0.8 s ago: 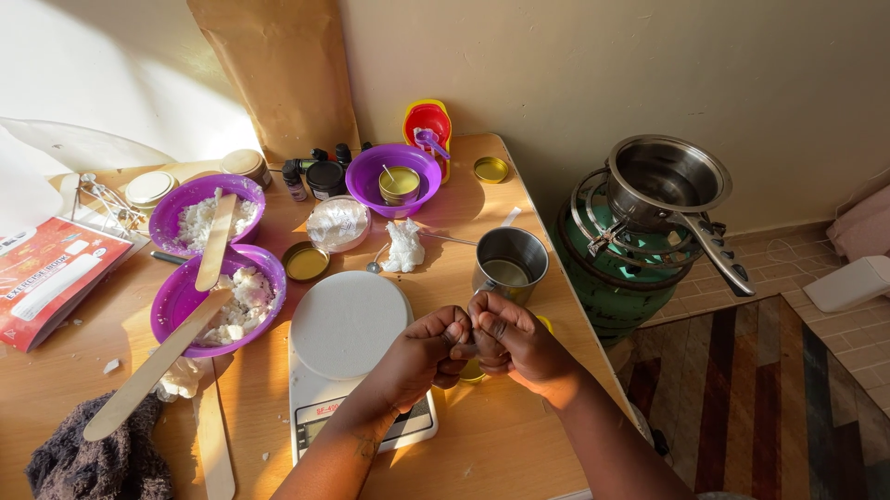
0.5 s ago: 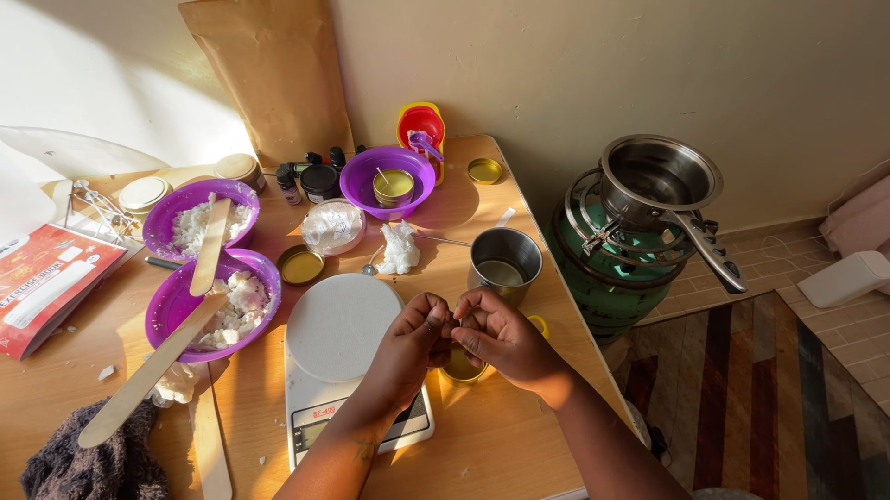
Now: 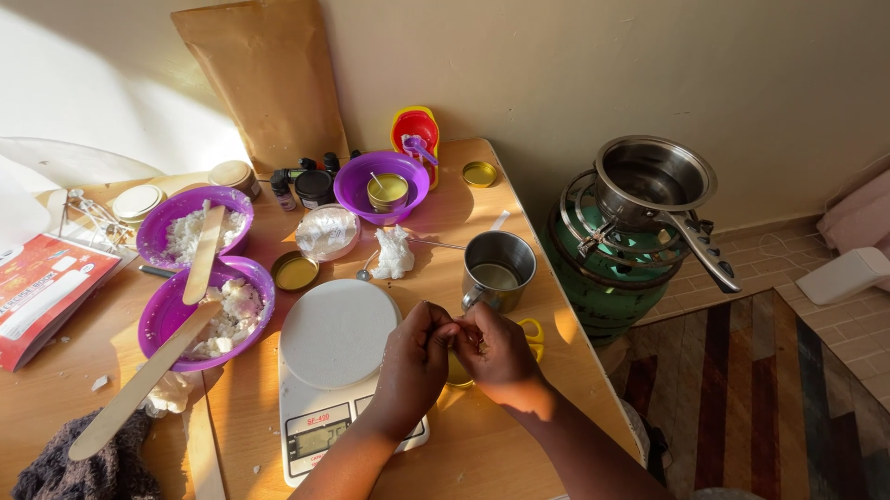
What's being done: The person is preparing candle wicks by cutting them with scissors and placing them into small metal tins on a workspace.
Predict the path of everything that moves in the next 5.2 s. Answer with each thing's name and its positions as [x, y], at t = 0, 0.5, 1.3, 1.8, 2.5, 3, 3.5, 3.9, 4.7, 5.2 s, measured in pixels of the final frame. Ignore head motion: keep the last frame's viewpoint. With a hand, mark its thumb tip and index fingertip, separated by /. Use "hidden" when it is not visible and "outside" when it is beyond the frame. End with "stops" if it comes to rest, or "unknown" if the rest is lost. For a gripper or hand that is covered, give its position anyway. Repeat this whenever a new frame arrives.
small clear adhesive piece: [455, 324] [463, 319] [443, 322] [434, 316] [423, 307] [407, 303] [402, 318] [386, 311] [318, 406] [339, 391]
clear adhesive backing film: hidden hidden hidden hidden [407, 294] [405, 293] hidden hidden [22, 374] [23, 359]
left hand: [446, 325]/[446, 336] [449, 333]/[443, 326] [433, 320]/[416, 329] [370, 282]/[370, 303] [396, 294]/[412, 291] [398, 290]/[412, 280] [371, 282]/[412, 272] [378, 294]/[394, 272] outside [33, 390]/[1, 352]
right hand: [450, 333]/[463, 336] [467, 322]/[475, 323] [450, 327]/[437, 318] [437, 411]/[439, 421] [433, 319]/[433, 276] [419, 305]/[404, 307] [404, 320]/[399, 318] [386, 317]/[384, 312] [328, 405]/[325, 398] [346, 392]/[344, 386]

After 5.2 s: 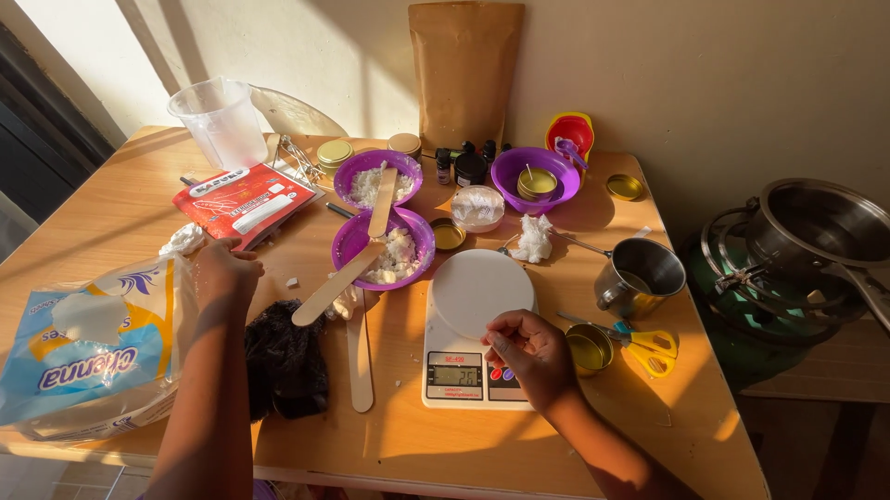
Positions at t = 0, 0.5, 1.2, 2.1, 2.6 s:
small clear adhesive piece: [487, 335] [520, 316] [694, 278] [667, 284] [665, 284]
clear adhesive backing film: [242, 250] hidden hidden [334, 221] [334, 221]
left hand: [254, 271]/[238, 239] [236, 234]/[232, 181] [494, 236]/[488, 196] [532, 274]/[542, 244] [569, 317]/[596, 309]
right hand: [493, 337]/[490, 332] [527, 323]/[523, 313] [701, 282]/[691, 279] [673, 291]/[663, 288] [669, 293]/[661, 287]

